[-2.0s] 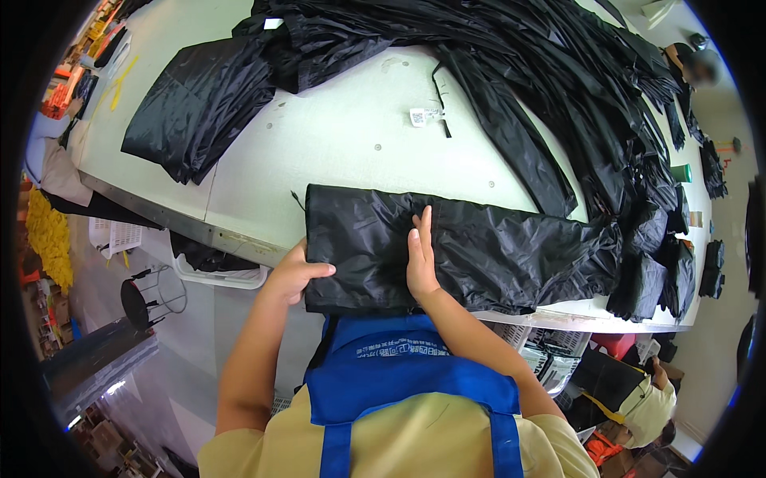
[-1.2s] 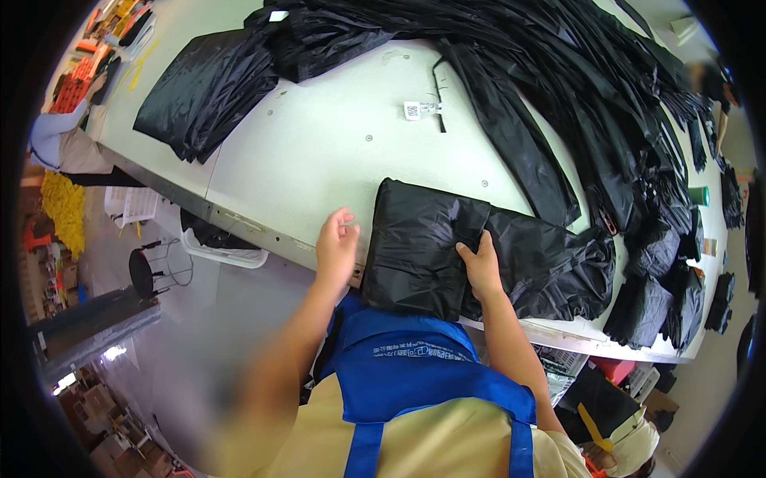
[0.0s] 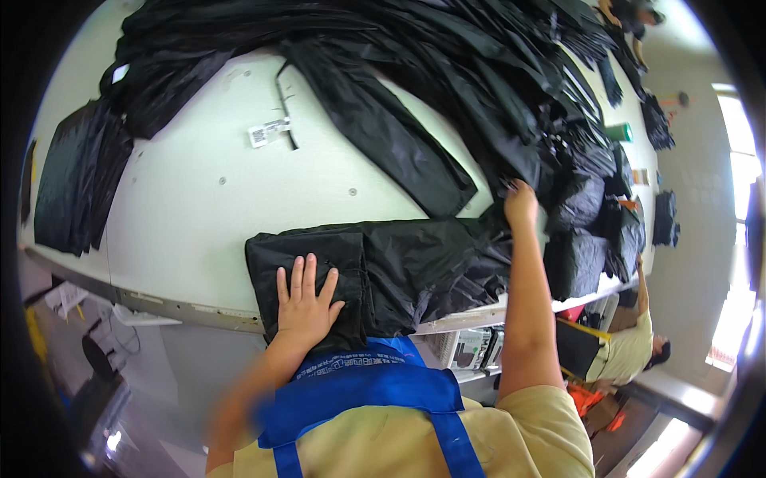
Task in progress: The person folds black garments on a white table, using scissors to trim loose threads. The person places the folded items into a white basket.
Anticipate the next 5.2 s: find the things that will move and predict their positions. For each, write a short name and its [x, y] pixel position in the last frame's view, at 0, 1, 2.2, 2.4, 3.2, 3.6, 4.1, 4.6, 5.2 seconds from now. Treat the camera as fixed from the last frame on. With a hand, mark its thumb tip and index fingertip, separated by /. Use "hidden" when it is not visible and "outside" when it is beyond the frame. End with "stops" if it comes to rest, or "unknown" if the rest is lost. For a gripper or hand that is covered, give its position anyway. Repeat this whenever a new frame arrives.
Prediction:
black jacket: [371, 275] [311, 300] [328, 294] [330, 294] [344, 272] stops
pink thread snips: [511, 185] [231, 263] [254, 263] [256, 262] [300, 143] stops
folded black garment: [74, 177] [74, 177] [74, 177] [74, 177] [74, 177] [74, 177] [74, 181] [92, 286] [275, 271]
left hand: [339, 305]/[334, 272] [261, 274]/[256, 266] [260, 271]/[260, 273] [260, 271]/[260, 273] [331, 309]/[314, 275] [220, 268]/[184, 248] [79, 218]/[87, 224] [139, 311]/[127, 294] [218, 295]/[199, 262]
right hand: [511, 187]/[515, 179] [251, 260]/[245, 244] [262, 257]/[262, 252] [262, 256]/[261, 251] [293, 170]/[296, 129] [307, 292]/[299, 251] [307, 283]/[300, 244] [276, 304]/[272, 236] [362, 267]/[360, 235]

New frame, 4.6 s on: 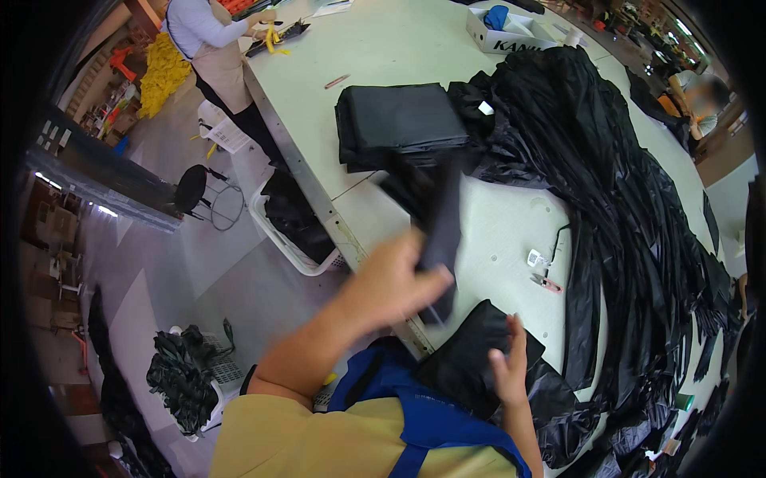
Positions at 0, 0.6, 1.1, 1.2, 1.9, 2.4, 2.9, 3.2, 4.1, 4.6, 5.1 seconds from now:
black jacket: [491, 370] [491, 370] [491, 370] [491, 370] [568, 423] [521, 402] [531, 410] [526, 410] [514, 401] [533, 405] [532, 405]
pink thread snips: [546, 283] [546, 283] [546, 283] [546, 283] [546, 283] [546, 283] [546, 283] [546, 283] [548, 284] [518, 434] [522, 427]
folded black garment: [431, 221] [495, 336] [497, 367] [497, 368] [498, 372] [515, 375] [535, 378] [531, 377] hidden hidden hidden
left hand: [443, 276]/[429, 253] [448, 315]/[440, 281] [449, 368]/[464, 335] [461, 383]/[482, 356] [481, 404]/[516, 409] [497, 381]/[511, 374] [486, 413]/[504, 423] [479, 419]/[489, 425] [484, 426]/[489, 424] [497, 424]/[503, 427] [496, 426]/[502, 429]
right hand: [494, 355]/[510, 318] [532, 375]/[539, 358] [514, 399]/[540, 394] [510, 398]/[538, 392] [614, 439]/[616, 430] [485, 443]/[516, 421] [499, 455]/[532, 447] [484, 458]/[503, 446] [551, 294]/[551, 288] [515, 434]/[527, 430] [526, 432]/[533, 431]

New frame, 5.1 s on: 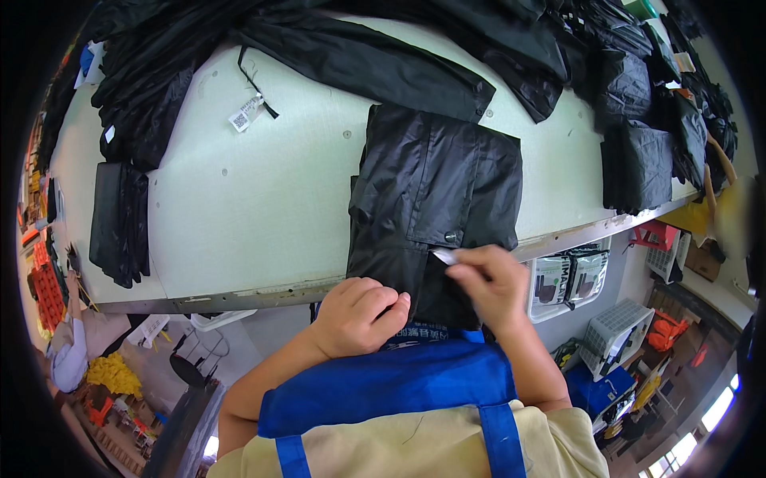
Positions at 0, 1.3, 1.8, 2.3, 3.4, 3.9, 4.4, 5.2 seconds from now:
black jacket: [436, 213] [428, 222] [427, 239] [587, 235] [587, 195] [407, 244] [413, 259] [469, 248]
pink thread snips: [448, 257] [521, 175] stops
black zip bag with clear printed front: hidden hidden hidden hidden [359, 170] [332, 153] [343, 149] [300, 131]
left hand: [401, 302]/[405, 303] [385, 231]/[382, 205] [417, 270]/[420, 253] [575, 46]/[587, 41] [381, 287]/[388, 280] [344, 238]/[347, 223] [342, 232]/[352, 207] [412, 225]/[403, 186]
right hand: [458, 260]/[469, 247] [472, 225]/[485, 179] [409, 310]/[460, 245] [561, 269]/[590, 231] [560, 238]/[588, 172] [469, 260]/[451, 220] [468, 265]/[436, 222] [437, 237]/[451, 163]

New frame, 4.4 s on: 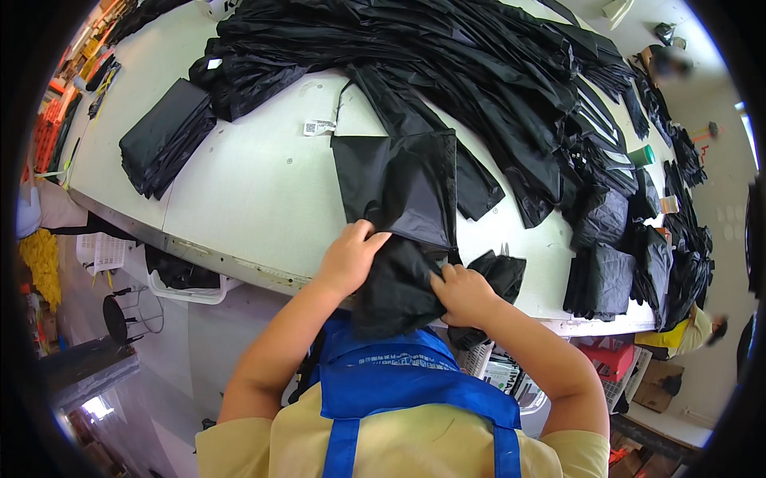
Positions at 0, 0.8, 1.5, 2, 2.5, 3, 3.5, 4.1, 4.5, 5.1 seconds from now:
black jacket: [413, 287] [459, 285] [463, 282] [453, 265] [481, 268] [496, 277] [415, 301] [429, 304] hidden hidden
black zip bag with clear printed front: [397, 189] [396, 157] [475, 146] [479, 141] [480, 187] [470, 209] [428, 219] [413, 222] [419, 222] [409, 217]
left hand: [367, 247]/[384, 232] [433, 250]/[442, 218] [403, 256]/[403, 222] [427, 228]/[437, 199] [406, 238]/[394, 203] [417, 282]/[419, 243] [387, 254]/[420, 257] [387, 265]/[413, 269] [388, 265]/[415, 269] [382, 272]/[379, 251]
right hand: [447, 314]/[435, 271] [435, 279]/[463, 229] [461, 254]/[481, 223] [455, 226]/[473, 217] [483, 210]/[467, 202] [475, 218]/[472, 208] [431, 246]/[449, 216] [422, 255]/[424, 229] unknown

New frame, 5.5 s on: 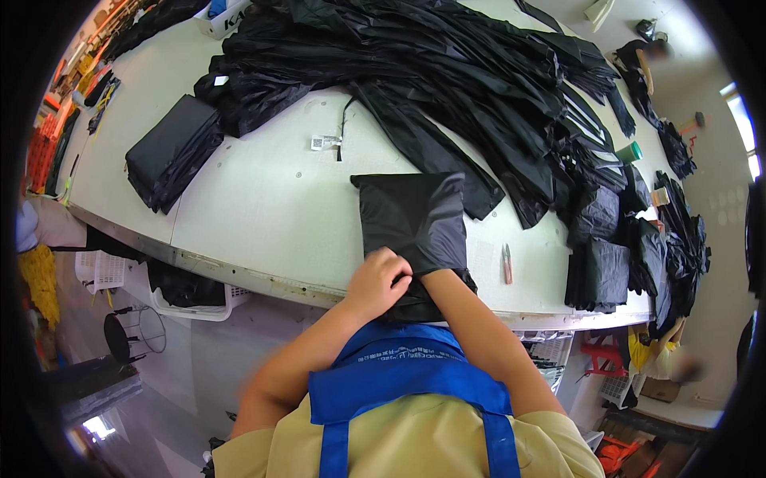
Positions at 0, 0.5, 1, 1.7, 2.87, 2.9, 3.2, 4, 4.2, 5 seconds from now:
black jacket: hidden hidden [409, 299] [405, 307] [408, 278] [408, 278] [411, 279] hidden hidden hidden
black zip bag with clear printed front: [414, 227] [402, 226] [402, 229] [398, 242] [437, 282] [436, 282] [434, 281] [435, 282] [422, 285] [424, 288]
left hand: [407, 285]/[409, 275] [413, 286]/[415, 279] [404, 299]/[387, 268] [364, 292]/[354, 272] [397, 259]/[398, 255] [393, 254]/[397, 255] [398, 257]/[408, 267] [399, 263]/[396, 261] [395, 236]/[390, 238] [387, 235]/[381, 234]

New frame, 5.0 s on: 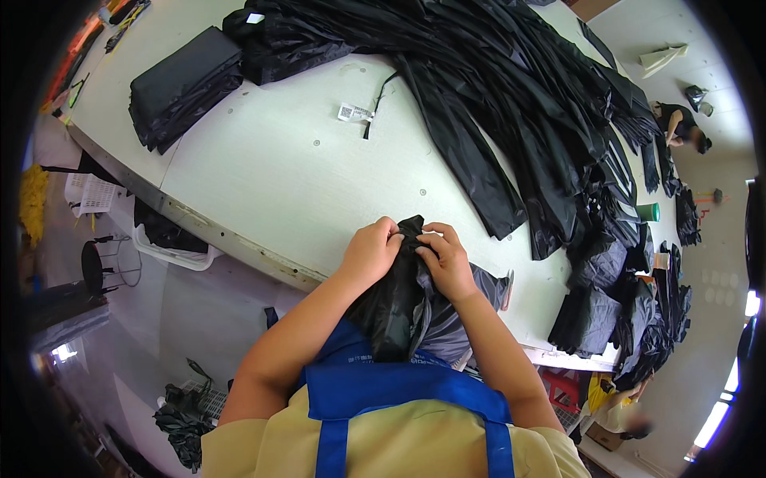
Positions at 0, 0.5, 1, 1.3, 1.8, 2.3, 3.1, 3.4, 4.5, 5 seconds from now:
black zip bag with clear printed front: [425, 301] [427, 296] [420, 291] [436, 259] [446, 248] [427, 238] [426, 246] [424, 245] [429, 247] [421, 234]
white hang tag: [351, 114] [351, 114] [351, 114] [351, 114] [351, 114] [351, 114] [364, 123] [347, 110] stops
left hand: [400, 236]/[393, 232] [417, 244]/[412, 243] [366, 285]/[362, 274] [381, 281]/[387, 273] [383, 289]/[375, 282] [334, 213]/[335, 204] [357, 125]/[355, 112] [277, 29]/[261, 26] [283, 34]/[281, 26] [342, 264]/[345, 257]
right hand: [420, 251]/[420, 239] [431, 242]/[448, 229] [431, 247]/[436, 230] [398, 325]/[391, 297] [401, 291]/[389, 278] [362, 281]/[364, 259] [353, 280]/[350, 255] [355, 278]/[356, 261] [374, 288]/[379, 278] [356, 272]/[360, 250]

